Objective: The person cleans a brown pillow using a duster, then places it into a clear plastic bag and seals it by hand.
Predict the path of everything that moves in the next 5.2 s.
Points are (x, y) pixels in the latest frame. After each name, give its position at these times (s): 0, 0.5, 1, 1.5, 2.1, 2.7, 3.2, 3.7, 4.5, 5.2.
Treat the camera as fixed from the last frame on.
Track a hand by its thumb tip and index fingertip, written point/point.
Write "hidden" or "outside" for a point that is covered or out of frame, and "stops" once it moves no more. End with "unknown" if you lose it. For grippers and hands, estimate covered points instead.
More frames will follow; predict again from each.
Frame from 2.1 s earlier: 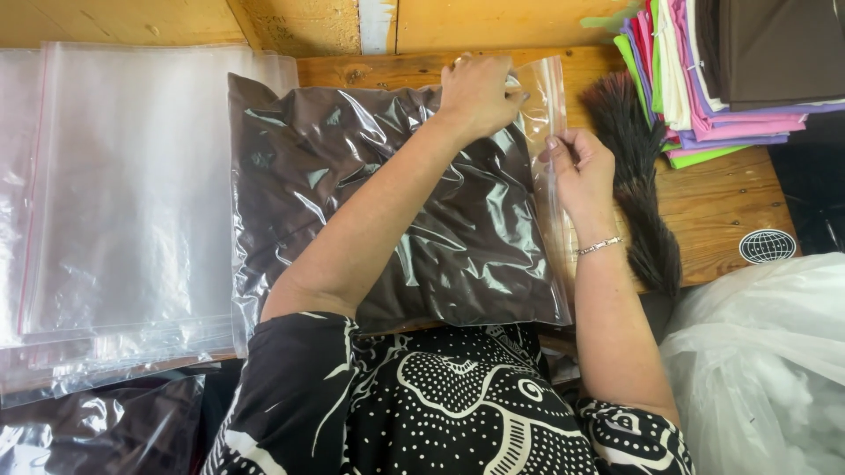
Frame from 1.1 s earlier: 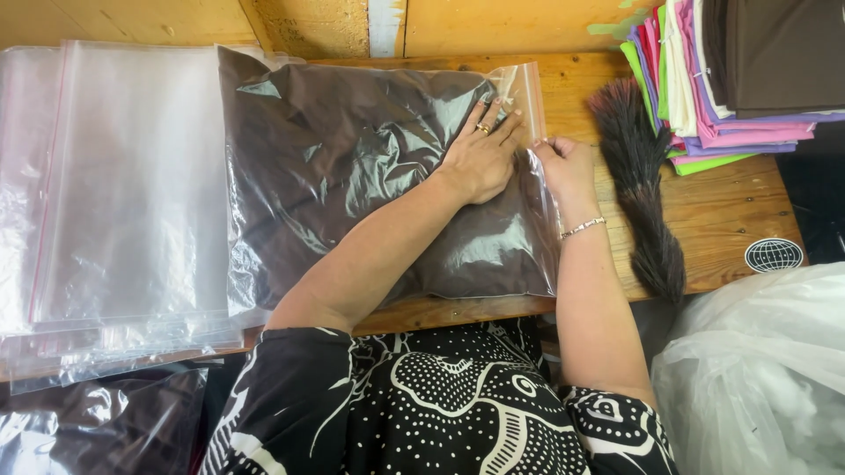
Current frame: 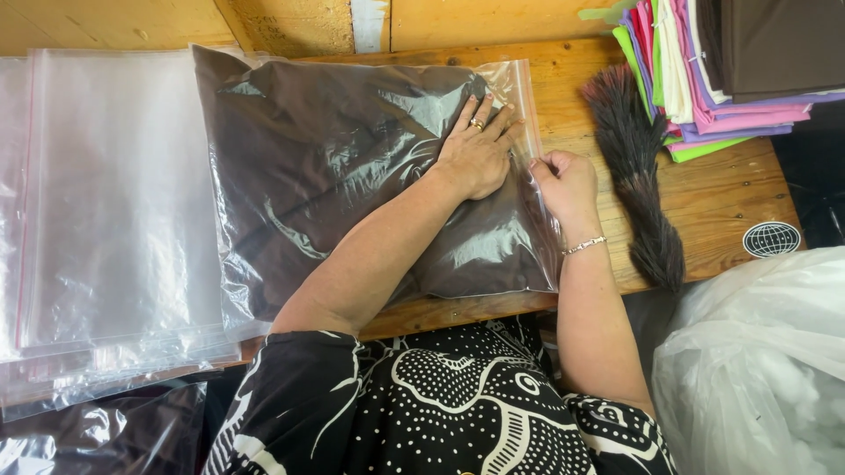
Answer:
left hand: (507, 156)/(521, 125) (508, 156)/(523, 126) (517, 154)/(527, 124) (518, 153)/(527, 123) (521, 152)/(528, 125) (542, 173)/(531, 122) stops
right hand: (536, 163)/(534, 167) (541, 176)/(538, 179) (544, 184)/(543, 193) (545, 192)/(549, 206) (547, 213)/(549, 220) (556, 239)/(563, 261) (560, 251)/(571, 276) (551, 250)/(580, 241) (543, 218)/(556, 222) (541, 196)/(548, 197)

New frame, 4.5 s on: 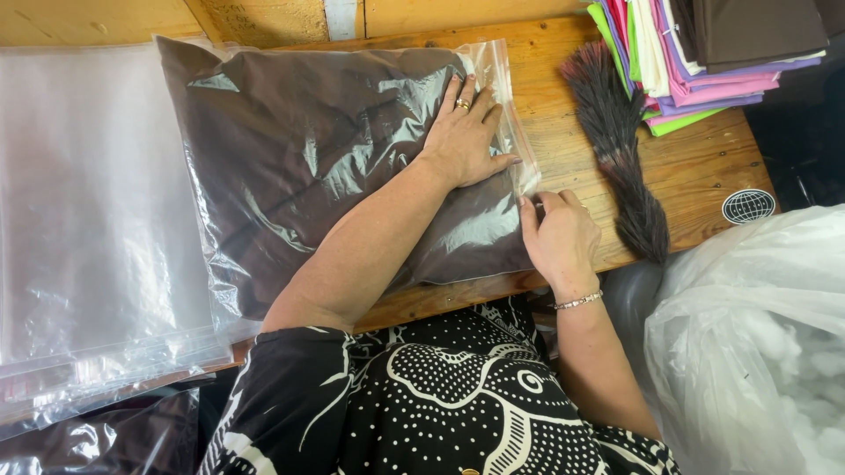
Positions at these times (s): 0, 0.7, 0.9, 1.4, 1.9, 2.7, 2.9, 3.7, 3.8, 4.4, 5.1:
right hand: (524, 199)/(536, 203) (521, 178)/(528, 179) (520, 167)/(524, 175) (516, 169)/(527, 183) (535, 221)/(551, 244) (548, 255)/(551, 256) (549, 259)/(555, 257) (545, 264)/(549, 252) (546, 263)/(548, 259) (547, 262)/(549, 263) (550, 237)/(551, 246)

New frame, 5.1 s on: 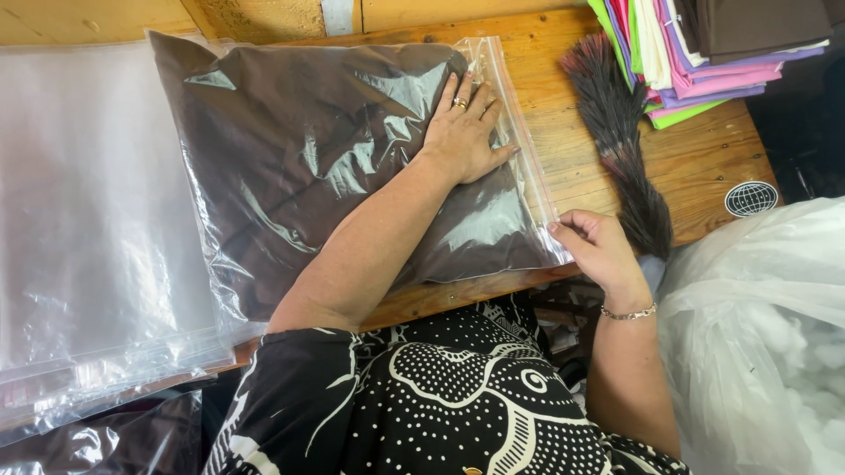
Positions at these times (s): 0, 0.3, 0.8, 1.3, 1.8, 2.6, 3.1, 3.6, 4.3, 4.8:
left hand: (519, 146)/(499, 99) (521, 146)/(500, 99) (522, 146)/(501, 99) (523, 147)/(502, 100) (524, 148)/(504, 101) (522, 143)/(516, 100) (521, 142)/(515, 105) (520, 139)/(515, 102) (515, 141)/(510, 102) (529, 129)/(513, 101)
right hand: (552, 230)/(553, 239) (552, 231)/(551, 238) (542, 214)/(545, 224) (537, 203)/(539, 212) (536, 200)/(544, 218) (529, 164)/(532, 182) (526, 163)/(549, 185) (526, 161)/(533, 179) (564, 299)/(565, 316) (551, 234)/(551, 237)

